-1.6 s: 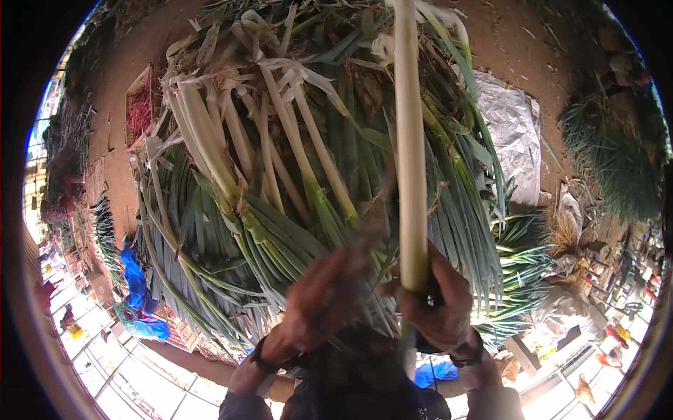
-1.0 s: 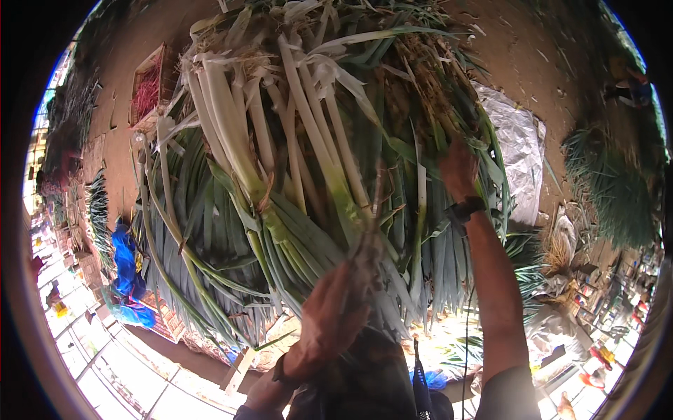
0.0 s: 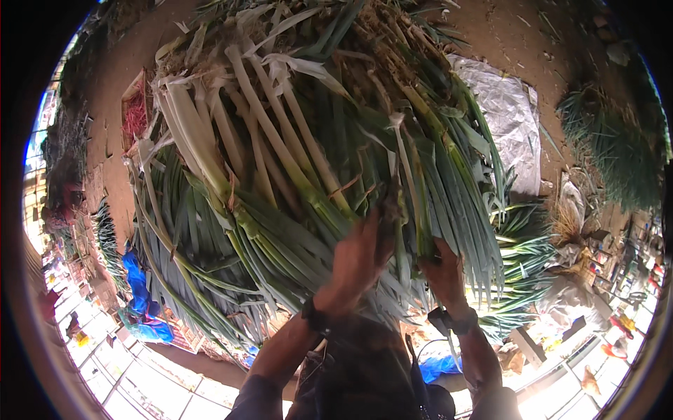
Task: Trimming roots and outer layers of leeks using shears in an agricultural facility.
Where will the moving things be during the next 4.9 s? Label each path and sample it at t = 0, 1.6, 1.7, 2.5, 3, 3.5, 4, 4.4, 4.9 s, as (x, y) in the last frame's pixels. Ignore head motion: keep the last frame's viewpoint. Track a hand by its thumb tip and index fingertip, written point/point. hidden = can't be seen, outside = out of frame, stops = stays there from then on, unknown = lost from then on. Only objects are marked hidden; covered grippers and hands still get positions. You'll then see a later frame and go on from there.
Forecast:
metal shears: (390, 208) (162, 293) (164, 293) (346, 241) (398, 236) (409, 246) (385, 194) (382, 180) (367, 189)
thin leek: (420, 210) (158, 282) (160, 280) (167, 233) stops
thick leek: hidden hidden hidden (453, 132) (436, 144) (429, 158) (413, 224) (413, 227) (438, 209)
left hand: (389, 246)/(379, 212) (196, 334)/(172, 314) (196, 335)/(172, 316) (342, 305)/(325, 264) (387, 287)/(386, 252) (404, 294)/(395, 258) (387, 241)/(372, 206) (378, 209)/(371, 181) (369, 236)/(356, 207)
right hand: (424, 260)/(428, 242) (241, 314)/(239, 304) (239, 313)/(235, 302) (447, 158)/(461, 133) (440, 177)/(449, 145) (432, 200)/(443, 182) (417, 276)/(428, 238) (418, 300)/(423, 263) (436, 294)/(438, 251)

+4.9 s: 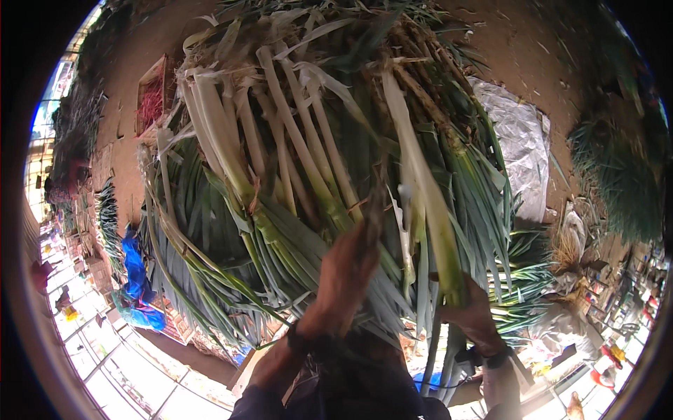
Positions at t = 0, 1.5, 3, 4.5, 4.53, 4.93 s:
metal shears: (375, 208) (401, 252) (405, 286) (382, 186) (383, 186) (381, 217)
thick leek: (441, 231) (325, 176) stops
leek with dry brown skin: (455, 145) (449, 168) (446, 230) (423, 234) (423, 233) (406, 232)
left hand: (374, 254)/(364, 225) (396, 303)/(387, 268) (388, 339)/(384, 303) (396, 212)/(381, 183) (396, 215)/(381, 185) (376, 254)/(366, 220)
right hand: (433, 313)/(438, 272) (459, 206)/(476, 180) (461, 297)/(443, 276) (426, 297)/(448, 264) (427, 296)/(448, 263) (478, 246)/(492, 228)

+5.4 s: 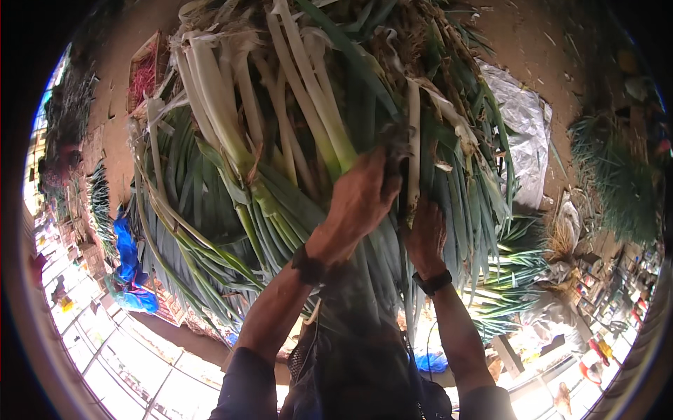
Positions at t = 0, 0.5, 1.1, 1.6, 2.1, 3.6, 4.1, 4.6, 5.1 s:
metal shears: (394, 144) (348, 150) (171, 170) stops
leek with dry brown skin: (413, 191) (444, 203) hidden hidden hidden hidden hidden hidden hidden
bunch of trimmed leeks: (238, 155) (238, 155) (238, 155) (238, 152) (242, 153) (317, 151) (301, 155) (344, 119) (313, 142)
left hand: (400, 186)/(390, 151) (336, 212)/(317, 164) (227, 171)/(202, 155) (262, 152)/(229, 136) (268, 154)/(230, 137) (215, 219)/(225, 215) (267, 152)/(259, 156) (355, 142)/(321, 131) (281, 150)/(266, 144)
right hand: (406, 214)/(423, 193) (446, 227)/(454, 188) (332, 157)/(341, 128) (341, 144)/(357, 119) (343, 152)/(356, 128) (380, 145)/(369, 145) (379, 144)/(369, 147) (397, 145)/(381, 132) (392, 136)/(380, 128)

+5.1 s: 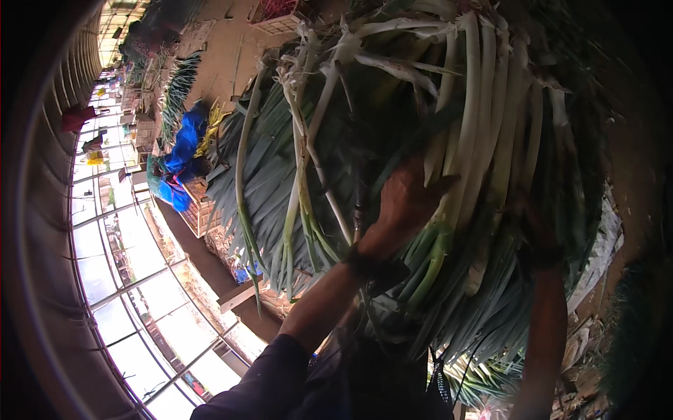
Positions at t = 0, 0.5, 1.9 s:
bunch of trimmed leeks: (473, 184) (471, 182) (508, 185)
left hand: (447, 175)/(432, 156) (414, 75)/(424, 70) (513, 185)/(484, 167)

